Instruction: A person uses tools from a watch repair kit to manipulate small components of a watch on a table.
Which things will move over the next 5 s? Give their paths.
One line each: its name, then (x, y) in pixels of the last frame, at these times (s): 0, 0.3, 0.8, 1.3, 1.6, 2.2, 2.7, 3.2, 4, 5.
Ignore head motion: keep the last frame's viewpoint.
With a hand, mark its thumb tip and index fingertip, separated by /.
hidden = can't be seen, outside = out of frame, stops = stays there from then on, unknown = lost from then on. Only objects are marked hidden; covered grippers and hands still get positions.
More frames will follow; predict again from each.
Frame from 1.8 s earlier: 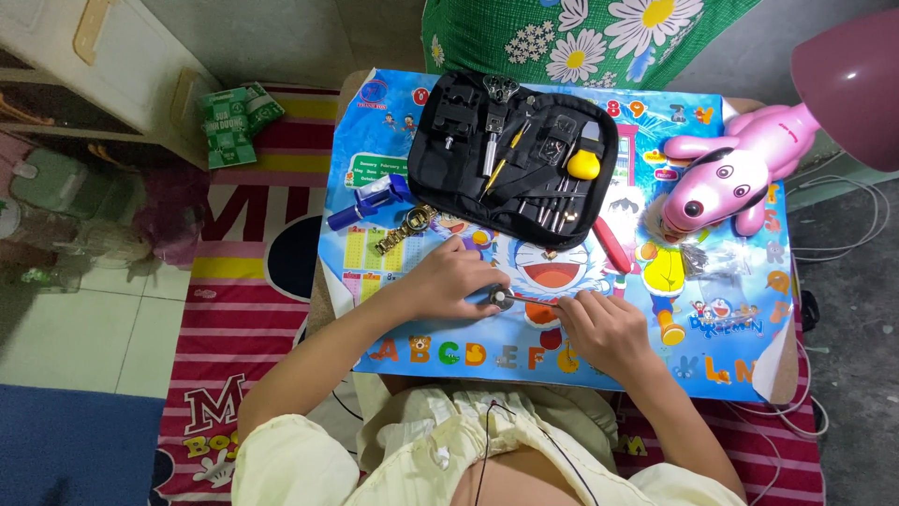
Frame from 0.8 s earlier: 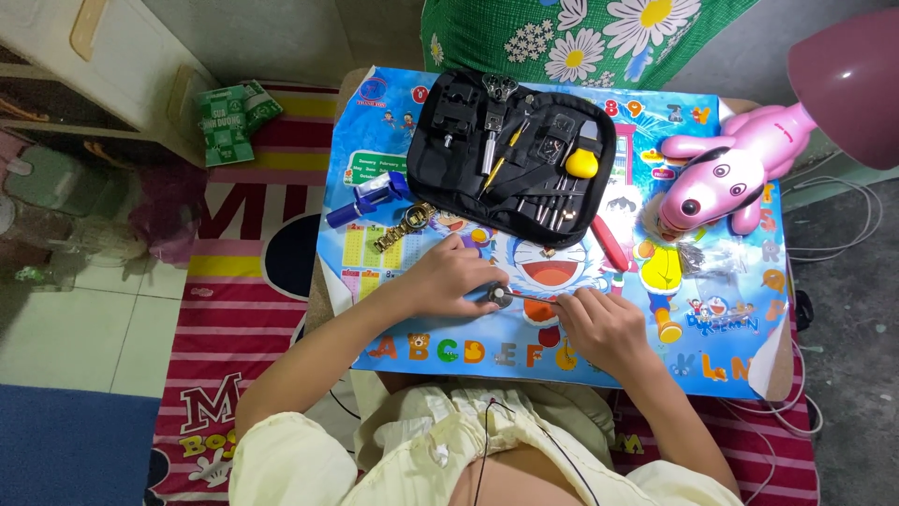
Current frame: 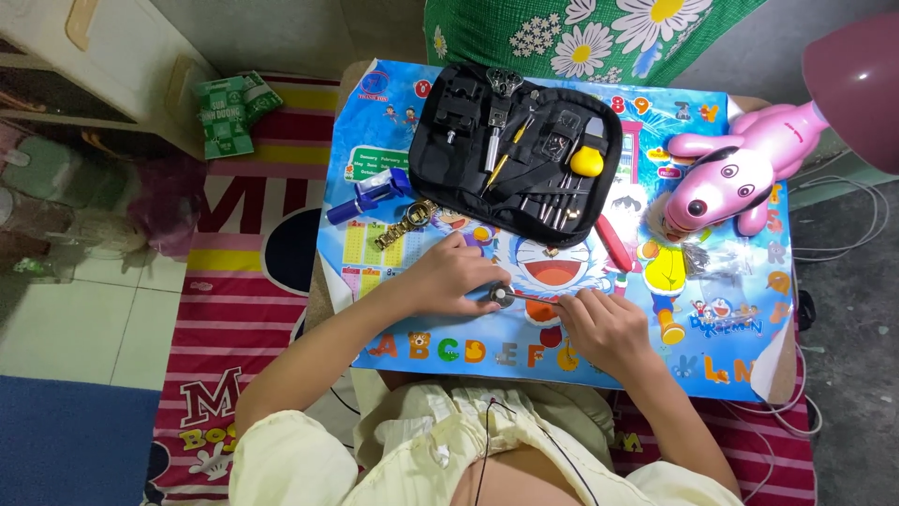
right hand: (557, 308)/(564, 306) (558, 308)/(565, 306) (558, 308)/(565, 306) (560, 305)/(566, 306) (562, 303)/(569, 305) (560, 314)/(563, 312) (562, 312)/(568, 312) (560, 319)/(562, 317) (571, 312)/(553, 304) (580, 305)/(550, 294)

